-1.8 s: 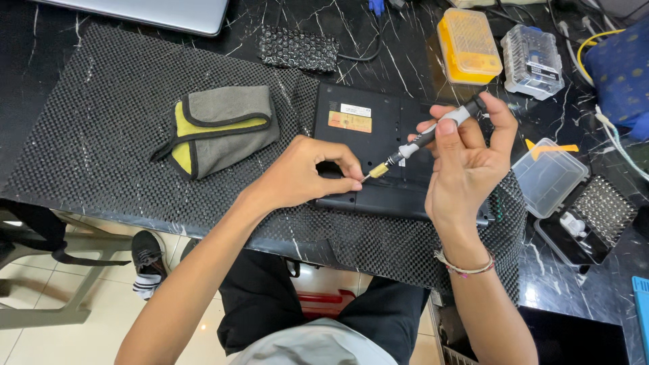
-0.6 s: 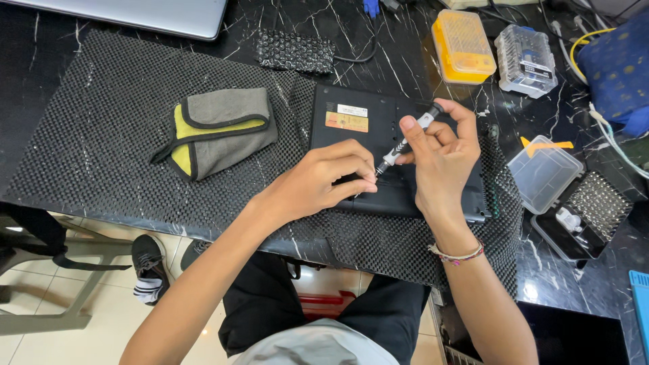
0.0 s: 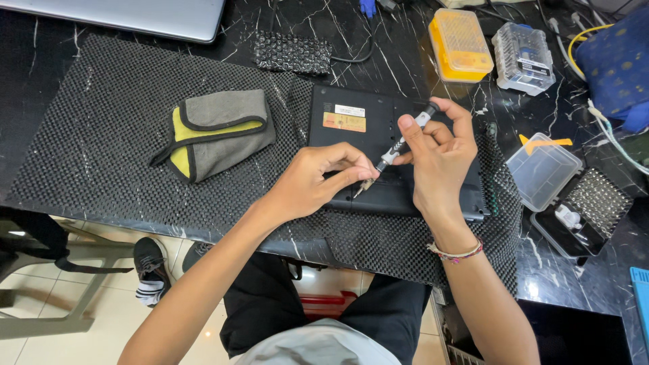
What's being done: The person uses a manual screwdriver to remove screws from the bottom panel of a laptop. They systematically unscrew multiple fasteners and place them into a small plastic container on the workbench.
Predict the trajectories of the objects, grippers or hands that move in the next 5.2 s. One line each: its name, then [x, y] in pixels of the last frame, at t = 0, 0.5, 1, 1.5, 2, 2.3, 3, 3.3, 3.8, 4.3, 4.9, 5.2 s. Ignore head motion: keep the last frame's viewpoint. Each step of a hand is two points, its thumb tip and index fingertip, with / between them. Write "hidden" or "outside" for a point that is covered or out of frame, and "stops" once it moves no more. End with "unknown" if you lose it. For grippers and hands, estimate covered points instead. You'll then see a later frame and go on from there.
black and gray precision screwdriver: [402, 144] [403, 144] [401, 144] [392, 142] [353, 138] [337, 153] [330, 161] [329, 163] [316, 166] [322, 163] [320, 165] [328, 167]
left hand: [370, 174]/[372, 175] [376, 186]/[373, 184] [371, 184]/[368, 184] [348, 160]/[357, 162] [331, 185]/[333, 153] [325, 195]/[327, 163] [323, 185]/[336, 155] [326, 189]/[334, 164] [333, 190]/[336, 172] [336, 191]/[345, 168] [325, 191]/[344, 172] [356, 193]/[339, 150]
right hand: [406, 117]/[432, 102] [407, 118]/[432, 104] [409, 117]/[435, 103] [398, 116]/[430, 99] [342, 136]/[381, 92] [323, 159]/[350, 116] [319, 165]/[343, 136] [313, 171]/[336, 142] [308, 169]/[318, 146] [319, 164]/[328, 144] [323, 159]/[330, 140] [321, 165]/[332, 144]

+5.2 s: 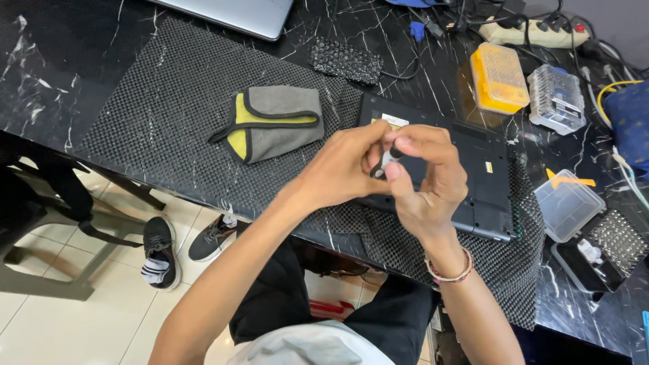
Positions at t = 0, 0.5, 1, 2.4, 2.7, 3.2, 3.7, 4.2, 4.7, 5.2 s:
black and gray precision screwdriver: [384, 165] [378, 156] [383, 159] [384, 155] [411, 141] [409, 143] [388, 163] [383, 161] stops
left hand: [401, 195]/[391, 153] [397, 182]/[376, 159] [406, 186]/[385, 155] [393, 190]/[374, 151] [364, 162]/[364, 148] [352, 175]/[367, 158] [382, 182]/[396, 155] [384, 189]/[394, 144] [396, 187]/[407, 162] [380, 187]/[403, 160]
right hand: [388, 161]/[398, 144] [380, 152]/[389, 135] [387, 158]/[398, 139] [386, 156]/[406, 118] [427, 128]/[454, 93] [422, 134]/[450, 98] [390, 165]/[413, 136] [380, 167]/[398, 138] [386, 168]/[399, 136] [379, 160]/[401, 131]

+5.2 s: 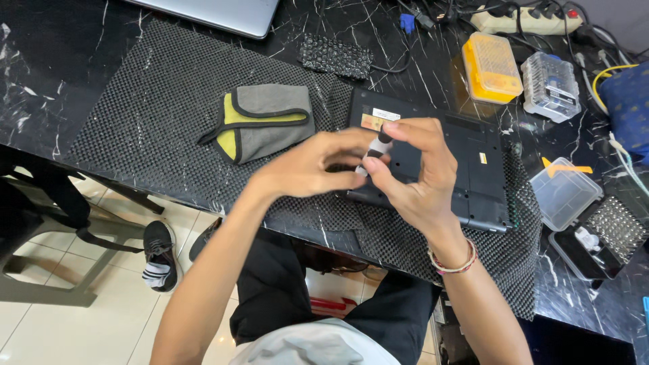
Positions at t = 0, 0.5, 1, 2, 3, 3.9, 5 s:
black and gray precision screwdriver: [373, 155] [396, 134] [405, 131] [414, 139] [489, 141] [509, 144] [574, 138]
left hand: [371, 183]/[394, 154] [364, 166]/[357, 140] [354, 191]/[361, 171] [382, 183]/[387, 173] [393, 218]/[409, 164] [459, 149]/[463, 156] [504, 171]/[520, 155]
right hand: [369, 156]/[390, 125] [409, 127]/[431, 87] [426, 117]/[451, 80] [426, 126]/[439, 87] [509, 130]/[539, 101] [527, 143]/[555, 148] [589, 135]/[628, 113]

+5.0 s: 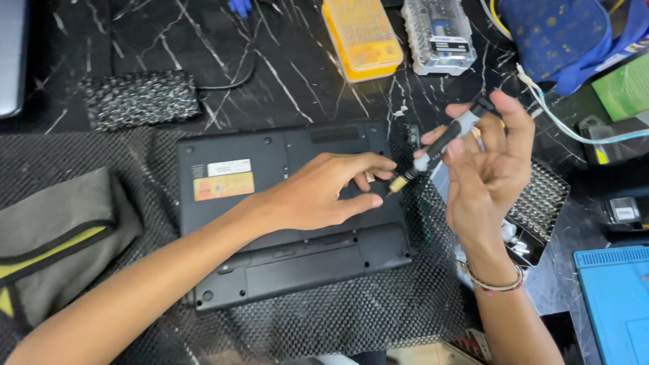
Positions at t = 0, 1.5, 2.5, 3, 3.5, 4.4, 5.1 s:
black and gray precision screwdriver: [440, 145] [464, 162] [445, 182] [447, 188] [444, 187] [442, 187] [439, 184]
left hand: [378, 202]/[395, 168] [384, 195]/[413, 181] [426, 190]/[466, 154] [446, 208]/[430, 187] [446, 209]/[434, 185] [440, 205]/[466, 182] [449, 202]/[437, 176]
right hand: [455, 140]/[493, 97] [476, 169]/[516, 139] [456, 182]/[479, 165] [477, 183]/[479, 173] [469, 174]/[473, 165] [463, 173]/[468, 165] [460, 174]/[461, 167]

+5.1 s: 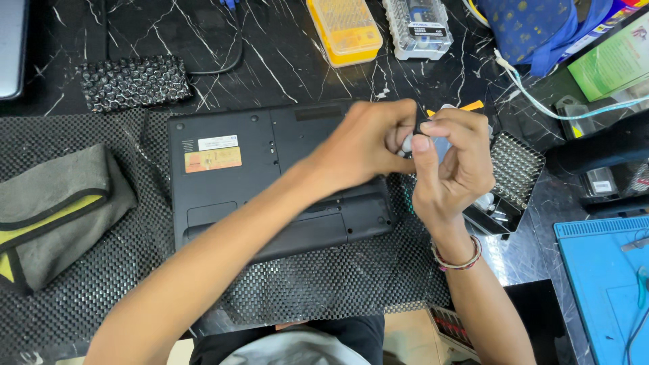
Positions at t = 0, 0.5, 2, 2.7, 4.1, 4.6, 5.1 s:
left hand: [420, 167]/[408, 143] [428, 172]/[417, 140] [417, 160]/[396, 143] [376, 176]/[381, 151] [367, 169]/[376, 156] [389, 170]/[403, 153] [413, 174]/[409, 149]
right hand: [422, 131]/[424, 126] [427, 132]/[429, 126] [406, 133]/[435, 116] [423, 136]/[440, 106] [399, 146]/[440, 126] [406, 145]/[437, 125] [423, 159]/[437, 126]

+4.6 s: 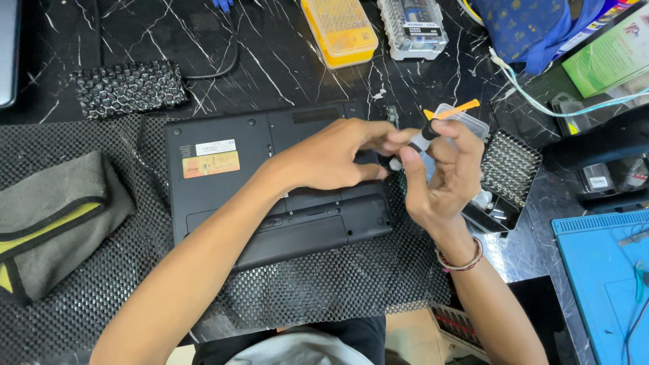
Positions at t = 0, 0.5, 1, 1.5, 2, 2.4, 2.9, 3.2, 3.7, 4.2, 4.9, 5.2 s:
black and gray precision screwdriver: [412, 149] [413, 151] [411, 151] [412, 150] [412, 150] [411, 150] [410, 150] [409, 152] [410, 150] [412, 146] [417, 146] [433, 143]
left hand: [387, 172]/[401, 155] [411, 175]/[406, 151] [419, 173]/[398, 151] [418, 178]/[399, 155] [423, 174]/[401, 147] [413, 172]/[407, 144] [419, 171]/[401, 147] [400, 171]/[425, 156] [406, 180]/[405, 163] [406, 179]/[399, 160] [371, 174]/[378, 138] [366, 175]/[380, 151]
right hand: [403, 147]/[434, 126] [421, 160]/[434, 127] [412, 162]/[428, 128] [413, 164]/[429, 127] [414, 167]/[429, 128] [414, 164]/[431, 127] [410, 166]/[425, 128] [413, 168]/[424, 131] [419, 161]/[432, 126] [405, 149]/[436, 122] [435, 140]/[456, 108] [461, 138]/[485, 108]

